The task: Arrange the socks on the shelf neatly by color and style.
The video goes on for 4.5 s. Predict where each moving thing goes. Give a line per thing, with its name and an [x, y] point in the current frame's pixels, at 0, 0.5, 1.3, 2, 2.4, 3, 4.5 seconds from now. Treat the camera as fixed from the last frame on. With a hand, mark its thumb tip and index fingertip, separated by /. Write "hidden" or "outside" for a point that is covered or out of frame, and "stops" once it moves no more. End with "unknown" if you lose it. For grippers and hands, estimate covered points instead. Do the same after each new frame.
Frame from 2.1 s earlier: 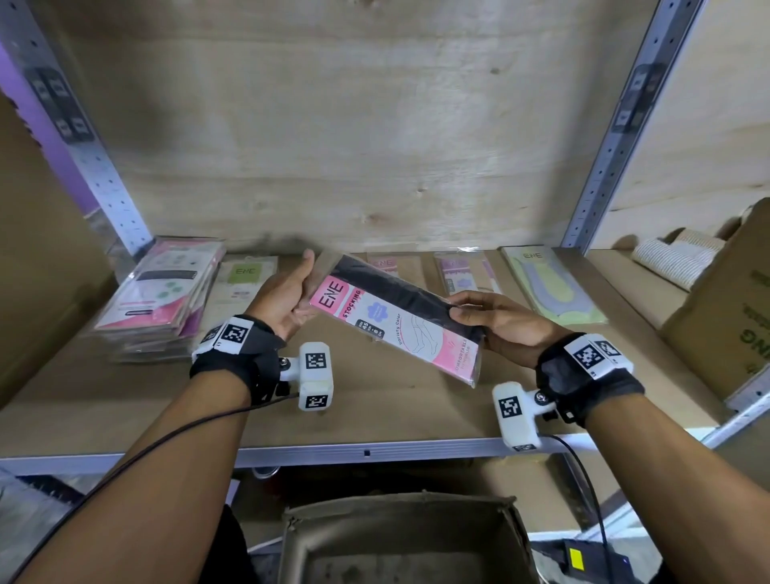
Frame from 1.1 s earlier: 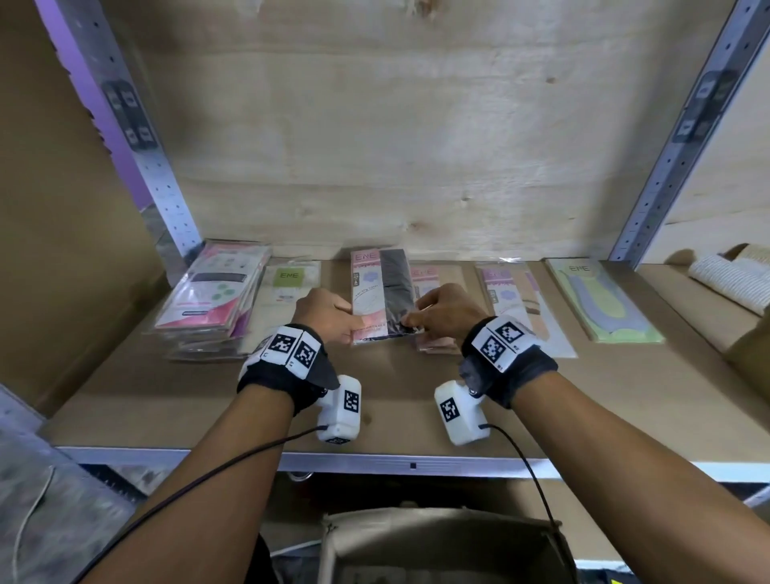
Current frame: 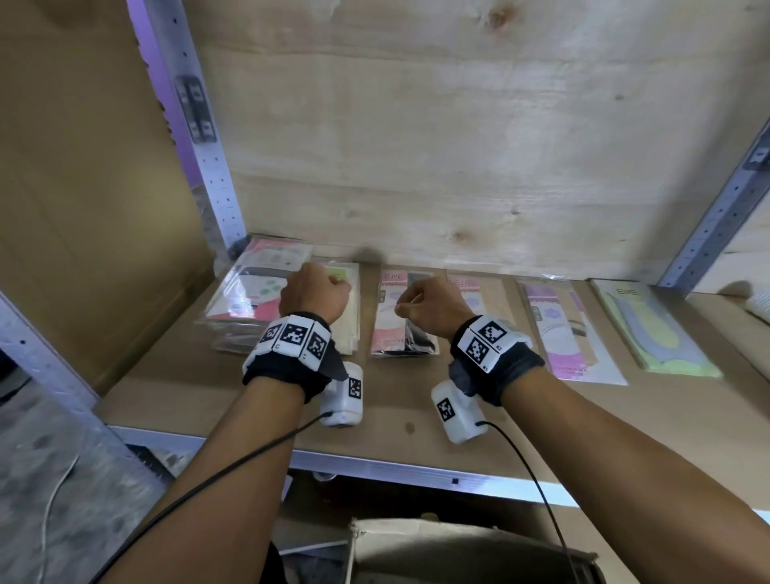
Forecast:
green packet of pale yellow foot socks: [344, 306] [344, 306] [348, 310] [391, 276] [475, 320] [551, 317] [659, 326]
left hand: [344, 282]/[339, 294] [299, 277]/[304, 290] [322, 280]/[324, 289] [389, 272]/[392, 273] [448, 289]/[450, 288] [551, 341]/[548, 330] [647, 333]/[623, 322]
right hand: [399, 308]/[401, 309] [325, 326]/[351, 304] [369, 314]/[369, 308] [445, 315]/[406, 278] [517, 317]/[519, 316] [586, 332]/[579, 332] [701, 354]/[712, 349]

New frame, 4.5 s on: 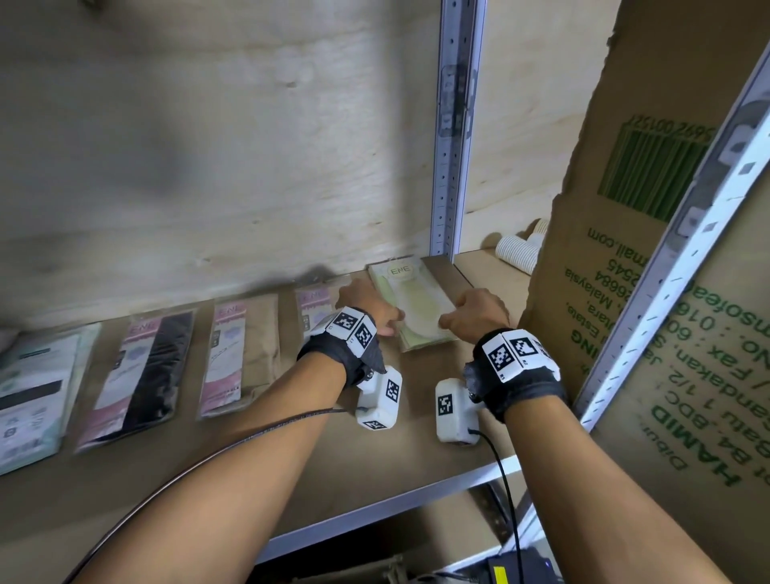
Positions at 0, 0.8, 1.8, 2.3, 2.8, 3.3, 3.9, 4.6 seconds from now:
blue packet of beige fishnet stockings: [34, 395] [34, 395] outside [8, 365] [194, 396] [238, 417] [249, 366] [327, 322]
left hand: [402, 313]/[386, 306] outside outside outside/[8, 343] [131, 364]/[150, 359] [133, 350]/[145, 359] [202, 350]/[216, 360] [311, 347]/[299, 333]
right hand: [446, 318]/[460, 309] [133, 388]/[139, 392] [5, 439]/[53, 409] [71, 403]/[58, 387] [230, 382]/[235, 366] [282, 414]/[269, 394] [292, 370]/[289, 351] [348, 336]/[361, 316]

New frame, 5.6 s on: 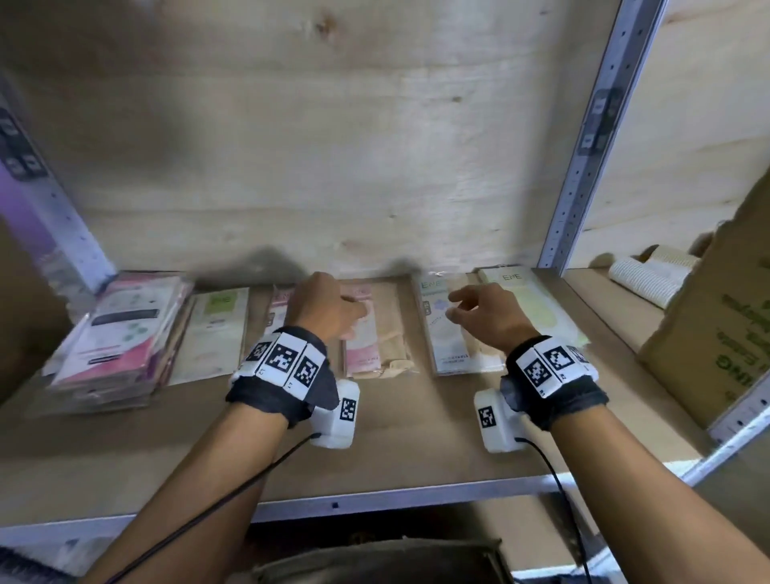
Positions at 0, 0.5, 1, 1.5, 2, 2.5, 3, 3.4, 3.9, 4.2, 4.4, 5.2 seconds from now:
green packet of pink foot socks: [212, 334] [212, 334] [203, 333] [218, 323] [311, 328] [383, 348] [386, 347] [417, 309] [507, 275] [524, 297] [523, 302] [521, 305]
left hand: [365, 309]/[359, 303] [140, 320]/[154, 332] [105, 339]/[107, 345] [155, 288]/[160, 310] [292, 297]/[291, 301] [330, 294]/[329, 299] [325, 289]/[326, 305] [402, 339]/[400, 329] [491, 300]/[497, 296] [512, 311]/[505, 304] [516, 313]/[502, 303] [503, 298]/[490, 297]
right hand: [447, 309]/[450, 296] [241, 341]/[242, 336] [209, 332]/[231, 316] [242, 316]/[242, 314] [351, 366]/[341, 343] [415, 359]/[408, 344] [423, 358]/[418, 344] [447, 326]/[450, 322] [541, 304]/[549, 289] [559, 317]/[571, 308] [559, 322]/[569, 318] [567, 314]/[578, 305]

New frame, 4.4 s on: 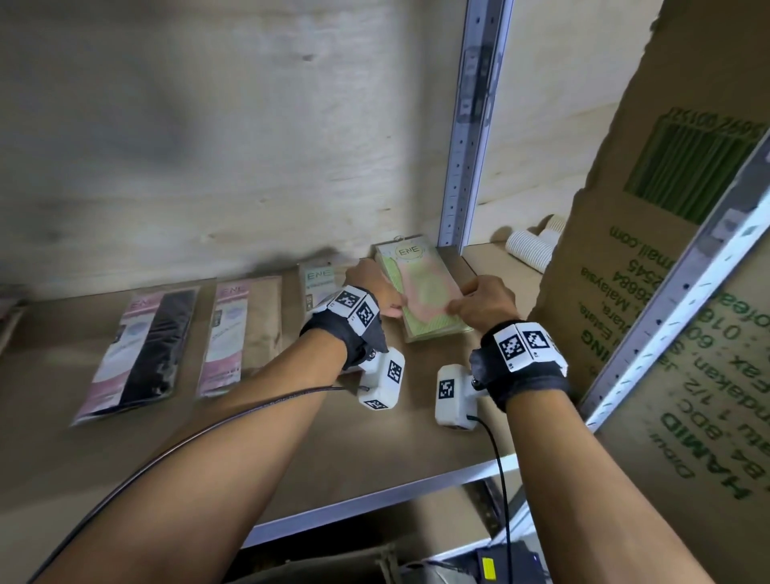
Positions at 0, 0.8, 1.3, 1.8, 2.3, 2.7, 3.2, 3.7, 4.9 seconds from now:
pink packet of beige stockings: outside outside outside outside outside outside [115, 306] [212, 318] [271, 410]
left hand: [404, 300]/[392, 289] [384, 286]/[374, 286] [93, 334]/[102, 330] outside outside outside [1, 356]/outside [154, 344]/[168, 340] [158, 357]/[168, 359]
right hand: [447, 305]/[458, 300] [452, 297]/[466, 285] [257, 346]/[252, 344] outside outside outside [68, 282]/[66, 276] [212, 372]/[223, 371] [258, 399]/[267, 392]

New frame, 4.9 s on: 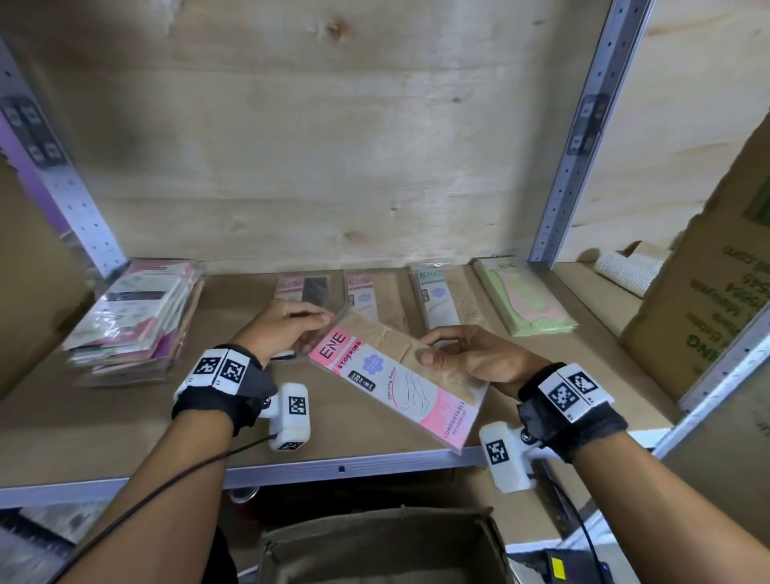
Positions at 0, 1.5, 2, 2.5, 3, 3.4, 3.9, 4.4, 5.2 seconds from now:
pink packet of beige stockings: [401, 376] [389, 304] [383, 289] [379, 292] [378, 309] [378, 309] [362, 294] stops
pink packet of black stockings: [135, 303] [135, 303] [135, 303] [135, 303] [135, 303] [135, 303] [135, 303] [139, 302] [183, 317]
left hand: [326, 320]/[332, 323] [352, 310]/[363, 322] [358, 301]/[359, 309] [355, 316]/[356, 307] [354, 329]/[347, 319] [357, 336]/[346, 324] [260, 296]/[267, 294] [88, 319]/[91, 328] [147, 320]/[144, 333]
right hand: [420, 355]/[417, 355] [401, 312]/[416, 312] [396, 293]/[406, 291] [399, 321]/[412, 301] [397, 333]/[408, 314] [399, 338]/[408, 315] [371, 320]/[371, 313] [190, 314]/[192, 312] [224, 340]/[219, 332]

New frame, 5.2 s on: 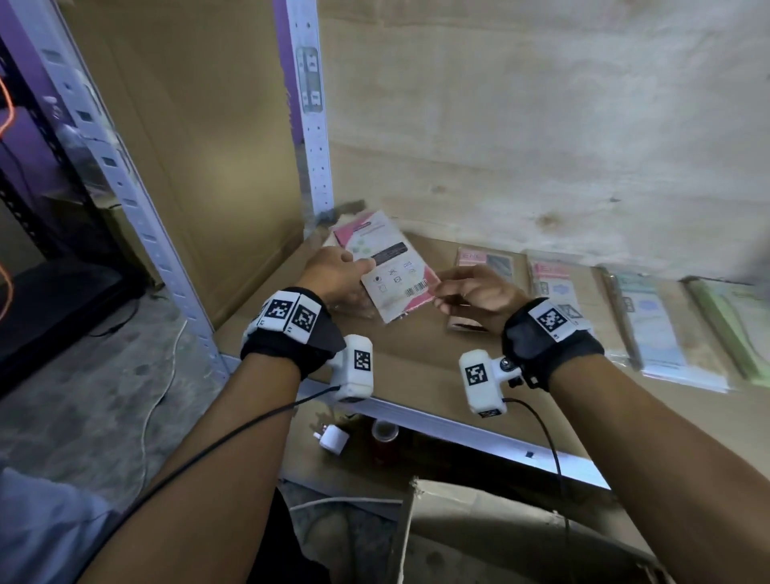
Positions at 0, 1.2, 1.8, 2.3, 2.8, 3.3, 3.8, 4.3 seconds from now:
pink packet of black stockings: [386, 265] [589, 354] [553, 319] [498, 264] [486, 284] [486, 283] [486, 269] [486, 269]
left hand: [373, 260]/[363, 271] [544, 261]/[532, 264] [476, 232]/[494, 266] [490, 289]/[480, 285] [475, 308]/[467, 299] [468, 282]/[454, 283] [342, 258]/[331, 257] [330, 288]/[337, 262]
right hand: [432, 295]/[430, 287] [674, 375]/[662, 359] [631, 335]/[616, 317] [522, 282]/[533, 279] [501, 302]/[517, 304] [500, 303]/[521, 297] [402, 262]/[405, 259] [393, 272]/[394, 258]

